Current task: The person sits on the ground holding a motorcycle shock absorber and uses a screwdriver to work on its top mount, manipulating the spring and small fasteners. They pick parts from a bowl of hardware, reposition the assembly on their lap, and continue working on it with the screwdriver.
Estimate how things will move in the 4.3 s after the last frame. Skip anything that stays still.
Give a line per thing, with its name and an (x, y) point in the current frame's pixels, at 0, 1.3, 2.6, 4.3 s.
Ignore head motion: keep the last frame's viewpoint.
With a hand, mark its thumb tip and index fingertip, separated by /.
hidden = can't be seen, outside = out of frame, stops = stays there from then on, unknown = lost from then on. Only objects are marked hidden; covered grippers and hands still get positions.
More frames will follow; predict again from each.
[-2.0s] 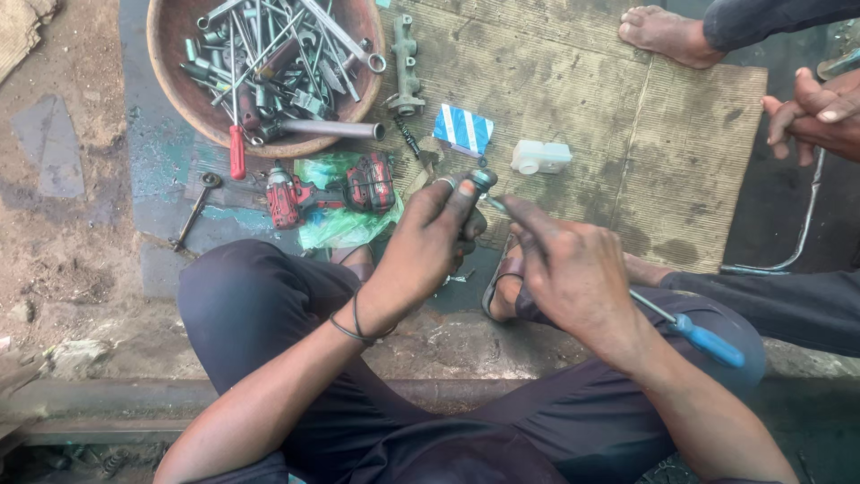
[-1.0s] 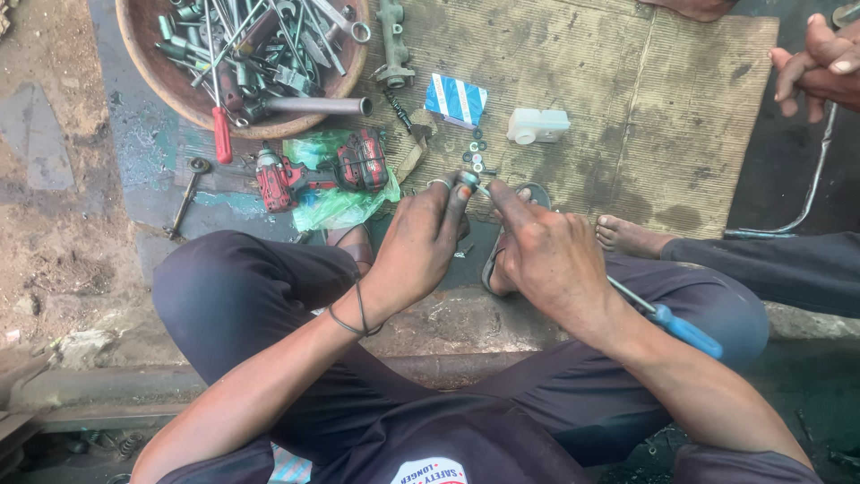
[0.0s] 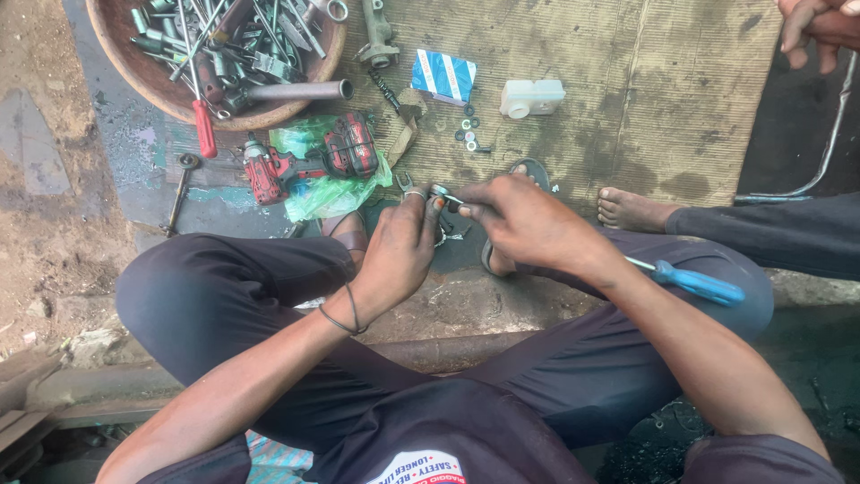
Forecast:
blue-handled screwdriver: (629, 261) (661, 285) (649, 298) (484, 354)
long black piston with seals: (434, 206) (472, 207) hidden (393, 195)
left hand: (438, 207)/(434, 196) (452, 221)/(465, 175) (433, 253)/(435, 219) (388, 135)/(367, 151)
right hand: (466, 211)/(450, 192) (501, 212)/(504, 197) (534, 300)/(519, 268) (409, 183)/(420, 235)

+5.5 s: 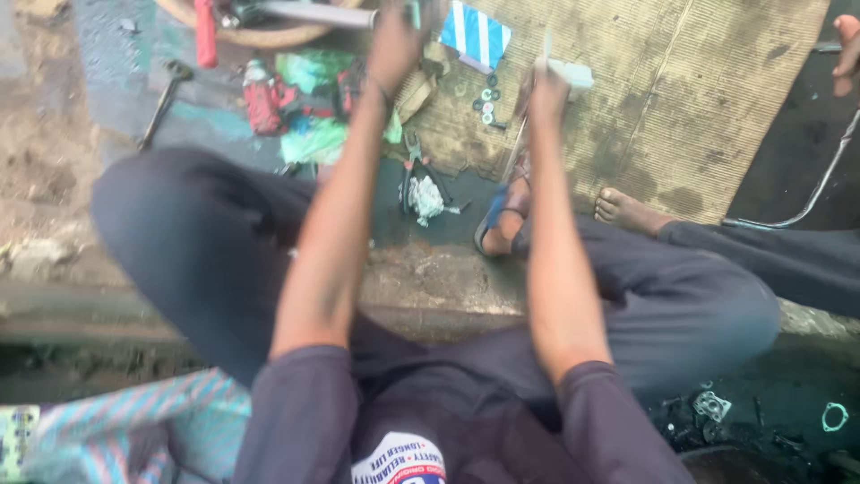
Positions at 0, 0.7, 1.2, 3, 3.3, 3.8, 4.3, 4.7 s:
blue-handled screwdriver: (515, 151) (455, 156) (462, 159) (549, 113) (548, 274) (492, 303) (477, 283) (477, 287)
long black piston with seals: hidden (419, 115) (404, 121) (358, 97) (357, 111) (384, 129) (383, 96) (400, 154)
right hand: (538, 27)/(518, 52) (466, 75)/(471, 58) (466, 69)/(470, 61) (594, 66)/(590, 55) (539, 166)/(524, 120) (470, 256)/(437, 200) (429, 193)/(411, 157) (425, 179)/(415, 170)

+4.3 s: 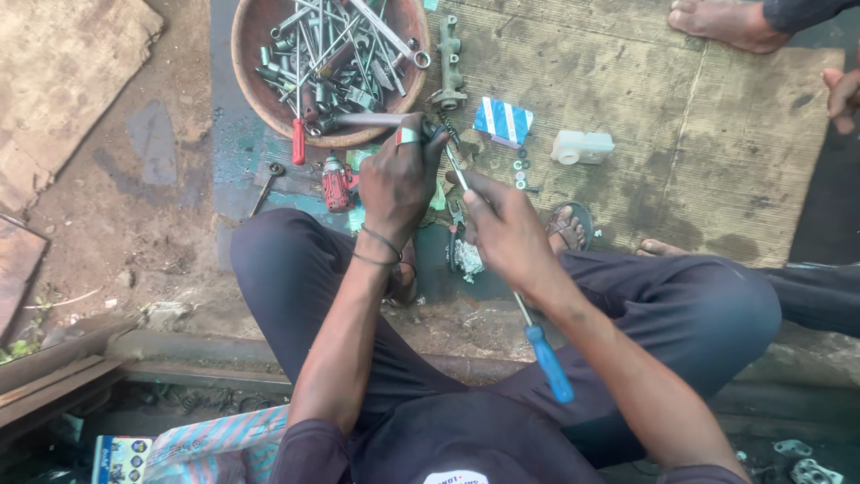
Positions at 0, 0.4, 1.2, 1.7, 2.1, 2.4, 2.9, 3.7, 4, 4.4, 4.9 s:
blue-handled screwdriver: (508, 266) (512, 280) (488, 301) (518, 294) (531, 298) (535, 284) (577, 289) (656, 234) (644, 221) (623, 220) (518, 255)
long black piston with seals: (430, 133) (446, 179) (456, 169) (447, 181) (443, 201) (455, 218) (469, 271) (486, 285) (483, 282) (441, 219) (437, 201)
small black coil spring: hidden hidden hidden hidden hidden hidden hidden (447, 325) (447, 332) (451, 279) (472, 240)
left hand: (447, 139)/(423, 120) (460, 181)/(439, 183) (467, 172)/(448, 155) (456, 182)/(438, 168) (452, 200)/(441, 197) (456, 211)/(453, 208) (463, 247)/(471, 268) (487, 243)/(506, 298) (479, 238)/(501, 284) (415, 186)/(458, 203) (403, 184)/(439, 174)
right hand: (465, 195)/(452, 175) (464, 194)/(456, 190) (472, 216)/(458, 205) (481, 228)/(463, 208) (485, 239)/(469, 216) (490, 243)/(479, 218) (513, 272)/(493, 248) (531, 264)/(565, 257) (547, 255)/(587, 244) (659, 177)/(619, 203) (486, 250)/(494, 251)

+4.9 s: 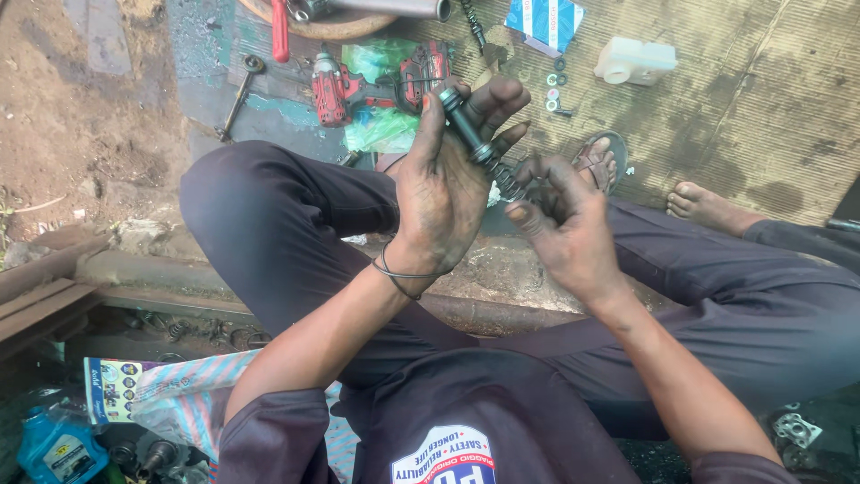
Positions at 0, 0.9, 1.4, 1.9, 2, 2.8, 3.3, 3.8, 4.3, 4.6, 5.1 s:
blue-handled screwdriver: (558, 202) (551, 229) (546, 244) (546, 241) (549, 239) (708, 253) (804, 261) (827, 218) (782, 181) (680, 199) (662, 140)
long black piston with seals: (468, 128) (458, 174) (465, 147) (441, 131) (444, 128) (606, 24) (612, 30) stops
short piston with coil spring: (474, 24) (474, 24) (474, 24) (474, 24) (474, 24) (474, 24) (474, 24) (474, 24) (477, 10) (480, 11) outside
small black coil spring: (507, 181) (505, 207) (514, 189) hidden hidden hidden (596, 57) stops
left hand: (422, 99)/(471, 88) (432, 106)/(450, 86) (427, 78)/(453, 63) (437, 94)/(441, 64) (422, 88)/(443, 71) (608, 31)/(603, 12) (559, 49)/(538, 35) (512, 107)/(509, 97) (493, 9)/(470, 13) outside/(477, 1) outside
right hand: (521, 194)/(527, 193) (502, 210)/(509, 192) (550, 169)/(499, 193) (512, 207)/(490, 208) (518, 204)/(496, 222) unknown

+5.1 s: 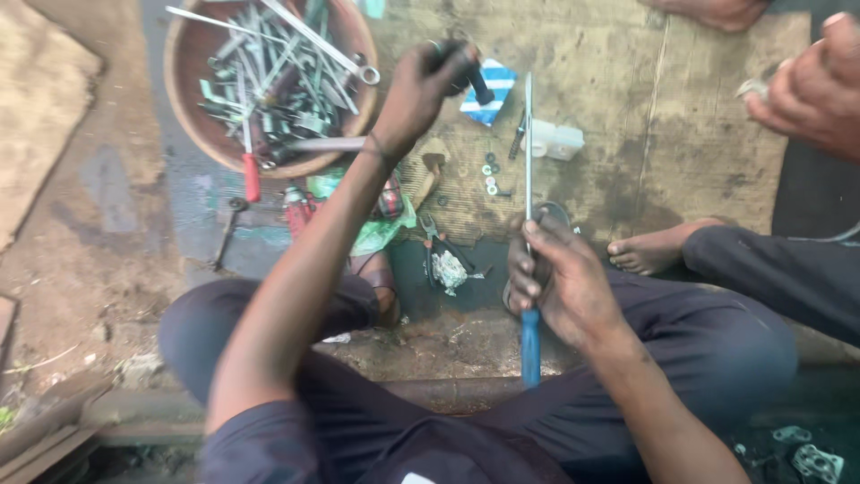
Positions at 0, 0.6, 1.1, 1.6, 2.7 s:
blue-handled screwdriver: (529, 222) (546, 227) (532, 248) (585, 249) (601, 259)
short piston with coil spring: (470, 74) (510, 252) (499, 230) (529, 231) (539, 243)
left hand: (471, 56)/(476, 66) (517, 281)/(519, 241) (503, 269)/(512, 217) (505, 248)/(504, 204) (494, 258)/(478, 228)
right hand: (532, 230)/(518, 236) (543, 230)/(521, 248) (534, 236)/(509, 265) (587, 222)/(551, 257) (610, 224)/(576, 261)

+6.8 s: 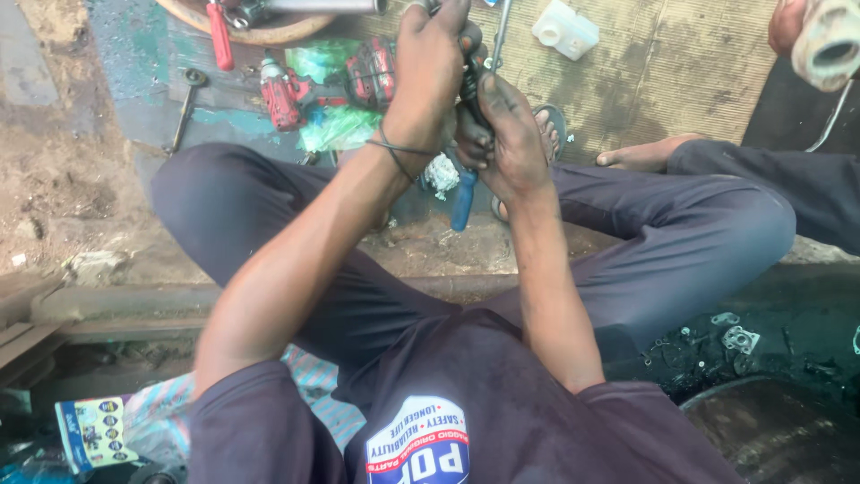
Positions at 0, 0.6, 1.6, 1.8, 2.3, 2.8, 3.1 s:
blue-handled screwdriver: (489, 94) (697, 218) (700, 175) (699, 177) (691, 182) (693, 175) (627, 181)
long black piston with seals: (472, 83) (669, 225) (647, 216) (646, 217) (644, 218) (631, 221) (594, 220)
small black coil spring: hidden hidden (443, 129) (441, 126) (452, 137) (490, 108) hidden
left hand: (464, 0)/(464, 21) (420, 66)/(405, 72) (455, 135)/(437, 101) (461, 129)/(433, 107) (467, 145)/(441, 120) (470, 98)/(488, 111) (518, 115)/(521, 160)
right hand: (490, 74)/(464, 91) (696, 208)/(657, 209) (680, 193)/(633, 192) (680, 194)/(634, 193) (678, 195)/(630, 200) (643, 205)/(622, 195) (594, 213)/(580, 207)

